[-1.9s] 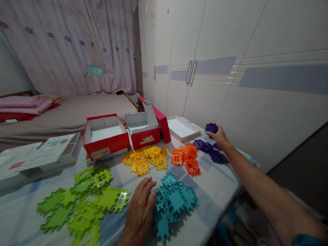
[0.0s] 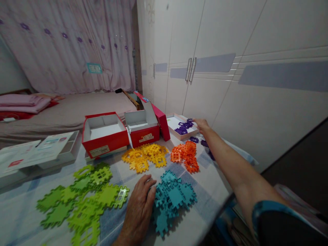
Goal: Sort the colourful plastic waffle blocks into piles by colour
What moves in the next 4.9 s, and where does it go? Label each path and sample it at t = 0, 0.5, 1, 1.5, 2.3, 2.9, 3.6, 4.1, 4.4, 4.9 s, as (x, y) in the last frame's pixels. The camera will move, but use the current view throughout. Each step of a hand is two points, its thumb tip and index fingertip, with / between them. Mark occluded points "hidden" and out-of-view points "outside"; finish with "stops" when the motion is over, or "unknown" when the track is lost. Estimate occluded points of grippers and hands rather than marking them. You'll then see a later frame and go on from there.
second bunch of purple waffle blocks: (188, 124) (181, 127) hidden hidden hidden hidden hidden hidden hidden hidden
third bunch of purple waffle blocks: (211, 154) (211, 154) (211, 154) (217, 155) (216, 153) (218, 150) (216, 152) (214, 144) (189, 121) (182, 128)
right hand: (191, 119)/(192, 120) (195, 142)/(195, 140) (196, 123)/(199, 121) (212, 152)/(219, 150) (215, 153)/(215, 147) (215, 147)/(213, 144) (210, 153)/(210, 149) (207, 138)/(210, 137) (188, 116)/(188, 116) (218, 144)/(218, 140)

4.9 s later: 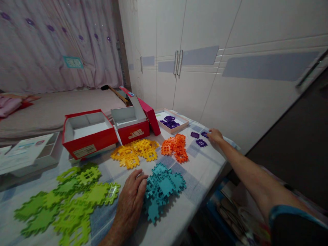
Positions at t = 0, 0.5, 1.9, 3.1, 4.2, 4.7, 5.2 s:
small bunch of purple waffle blocks: (201, 139) (203, 133) (196, 130) hidden hidden hidden hidden
right hand: (206, 134)/(206, 131) (202, 134)/(206, 132) (194, 133)/(195, 131) (152, 119)/(156, 116) unknown

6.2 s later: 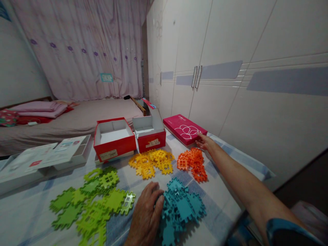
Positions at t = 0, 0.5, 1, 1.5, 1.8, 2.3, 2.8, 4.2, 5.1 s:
large bunch of orange waffle blocks: (191, 160) (191, 160) (191, 160) (191, 160) (191, 160) (188, 163) (188, 161) (182, 147) (137, 128)

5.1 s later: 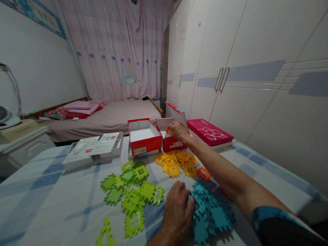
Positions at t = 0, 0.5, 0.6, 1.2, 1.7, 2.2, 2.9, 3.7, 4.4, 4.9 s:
large bunch of orange waffle blocks: (169, 130) (189, 137) stops
small bunch of orange waffle blocks: (225, 194) (225, 194) (225, 194) (225, 194) (225, 194) (225, 194) (236, 186) (232, 179) (188, 136) hidden
crimson shoebox with hinged lid: (172, 135) (173, 135) (172, 135) (181, 137) (187, 136) (188, 137) stops
right hand: (170, 129)/(168, 129) (172, 142)/(168, 135) (172, 142)/(170, 135) (186, 142)/(188, 139) (191, 143)/(193, 139) (196, 145)/(196, 140) (225, 194)/(222, 167) (225, 181)/(227, 173) (206, 140)/(207, 135) (202, 176)/(204, 170)

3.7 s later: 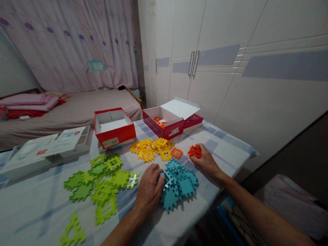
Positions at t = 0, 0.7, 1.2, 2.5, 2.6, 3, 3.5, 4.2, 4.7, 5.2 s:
small bunch of orange waffle blocks: (195, 152) (161, 121) hidden hidden hidden hidden hidden hidden hidden hidden
right hand: (192, 155)/(194, 149) (177, 122)/(179, 118) (175, 155)/(177, 150) (196, 98)/(188, 105) (195, 94)/(188, 103) (167, 113)/(167, 111) (161, 123)/(160, 118) (150, 116)/(157, 112) (152, 116)/(156, 116) (157, 113)/(156, 115)

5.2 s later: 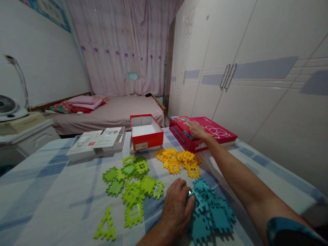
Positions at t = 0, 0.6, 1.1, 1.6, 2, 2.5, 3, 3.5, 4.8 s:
red open box with white interior: (146, 132) (145, 133) (149, 122) (276, 177) (269, 176) (263, 171) (270, 175) stops
bunch of teal waffle blocks: (210, 211) (210, 211) (210, 211) (210, 211) (210, 211) (210, 211) (208, 213) (198, 210) (187, 197)
left hand: (192, 199)/(193, 193) (192, 198)/(193, 192) (190, 197)/(191, 192) (192, 196)/(191, 191) (191, 196)/(190, 191) (192, 196)/(190, 191) (192, 195)/(191, 190) (191, 193)/(191, 186) (177, 182)/(179, 179)
right hand: (186, 125)/(184, 126) (155, 141)/(152, 130) (159, 135)/(167, 131) outside (300, 210)/(309, 208) (303, 203)/(300, 189) outside/(215, 192) (193, 235)/(194, 191) (180, 215)/(179, 180)

